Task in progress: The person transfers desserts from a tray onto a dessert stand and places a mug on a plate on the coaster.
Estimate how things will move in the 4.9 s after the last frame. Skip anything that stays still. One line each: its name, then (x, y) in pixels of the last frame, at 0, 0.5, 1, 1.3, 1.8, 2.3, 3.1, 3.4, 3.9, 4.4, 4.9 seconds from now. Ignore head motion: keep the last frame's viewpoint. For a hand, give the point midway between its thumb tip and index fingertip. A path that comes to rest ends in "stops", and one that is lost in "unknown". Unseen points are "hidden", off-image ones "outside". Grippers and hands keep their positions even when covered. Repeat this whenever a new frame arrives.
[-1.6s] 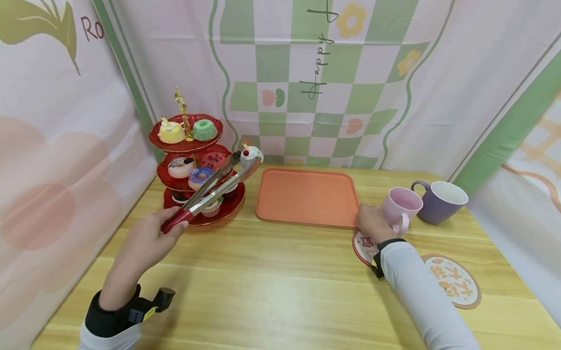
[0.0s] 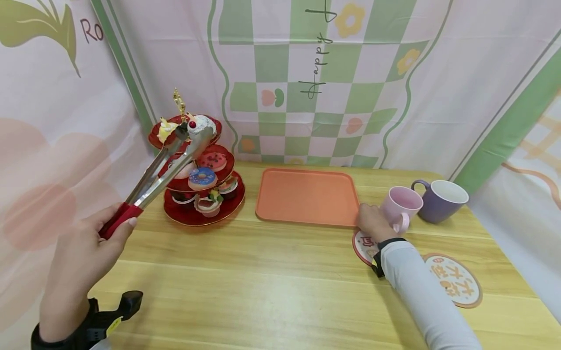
white cake with a red cherry: (201, 126) (177, 128) (185, 143) stops
metal tongs with red handle: (151, 183) (129, 183) (125, 186) (125, 186) (124, 184) (137, 181) (181, 192) (200, 196) (218, 202) (236, 205) (252, 206)
left hand: (137, 214) (111, 218) (107, 222) (108, 222) (109, 222) (118, 216) (166, 217) (184, 217) (202, 221) (222, 222) (240, 221)

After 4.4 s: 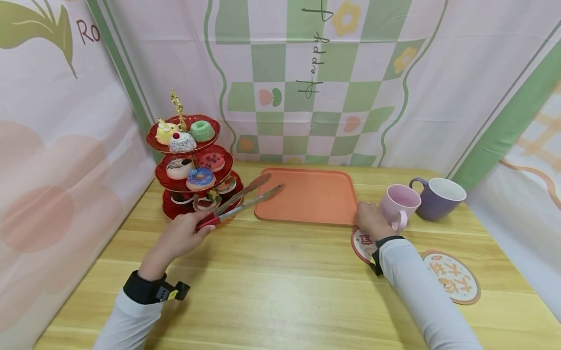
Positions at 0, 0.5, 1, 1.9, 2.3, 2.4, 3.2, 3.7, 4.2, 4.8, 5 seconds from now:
metal tongs with red handle: (235, 204) (251, 206) (261, 205) (274, 201) (280, 200) stops
left hand: (221, 222) (239, 221) (252, 219) (271, 212) (277, 209) (279, 209) (281, 209) (281, 204) (277, 217) (278, 244) (280, 253)
right hand: (370, 217) (370, 216) (369, 216) (369, 218) (370, 218) (369, 217) (369, 216) (367, 218) (367, 225) (380, 245) (386, 250)

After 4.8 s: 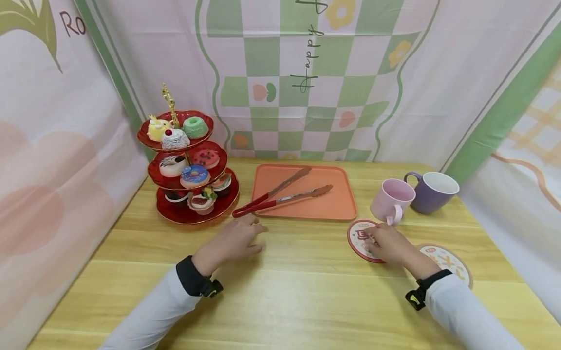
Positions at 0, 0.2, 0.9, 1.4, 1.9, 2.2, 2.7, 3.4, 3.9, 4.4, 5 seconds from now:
round red-rimmed coaster: (367, 241) (367, 241) (372, 241) (373, 239) (371, 238) (370, 237) (367, 233) (352, 234) (322, 243) (306, 251) (299, 254)
left hand: (275, 241) (277, 249) (281, 263) (280, 265) (278, 264) (276, 263) (276, 261) (279, 254) (290, 253) (297, 245) (292, 247)
right hand: (376, 240) (382, 244) (397, 248) (402, 240) (400, 235) (400, 234) (400, 231) (383, 231) (354, 239) (338, 247) (329, 252)

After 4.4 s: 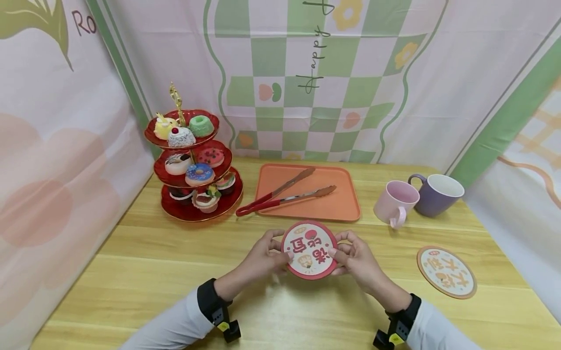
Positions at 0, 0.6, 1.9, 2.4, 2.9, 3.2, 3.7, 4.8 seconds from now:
round red-rimmed coaster: (309, 250) (302, 253) (271, 254) (244, 253) (207, 251) (187, 251) (167, 250) (169, 252)
left hand: (299, 245) (294, 247) (265, 243) (238, 240) (204, 237) (184, 239) (162, 240) (166, 251)
right hand: (341, 248) (332, 252) (334, 262) (343, 269) (346, 271) stops

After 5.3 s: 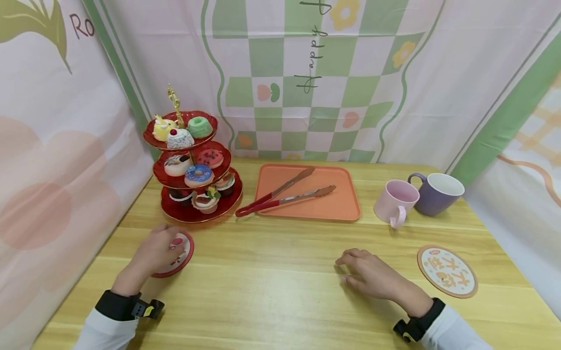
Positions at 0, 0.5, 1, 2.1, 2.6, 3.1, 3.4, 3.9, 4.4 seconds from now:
round orange-rimmed coaster: (447, 271) (447, 271) (447, 271) (447, 271) (446, 271) (446, 270) (445, 269) (446, 269) (440, 260)
left hand: (192, 241) (219, 248) (249, 257) (262, 273) (262, 276) (261, 274) (262, 275) (261, 275) (259, 270)
right hand: (350, 273) (360, 268) (380, 260) (445, 250) unknown

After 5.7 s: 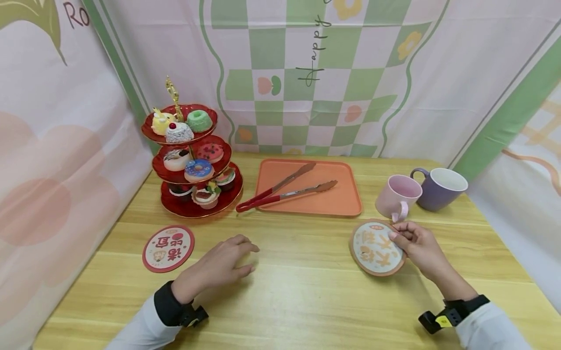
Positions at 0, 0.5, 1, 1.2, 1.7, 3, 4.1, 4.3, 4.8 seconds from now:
round orange-rimmed coaster: (379, 248) (343, 253) (317, 255) (307, 257) (299, 260) (264, 247) (232, 242) stops
left hand: (266, 262) (278, 260) (293, 251) (298, 251) (296, 255) (258, 238) (228, 236) (226, 233) (230, 241)
right hand: (401, 233) (368, 238) (344, 240) (334, 244) (326, 247) (353, 261) (362, 262) stops

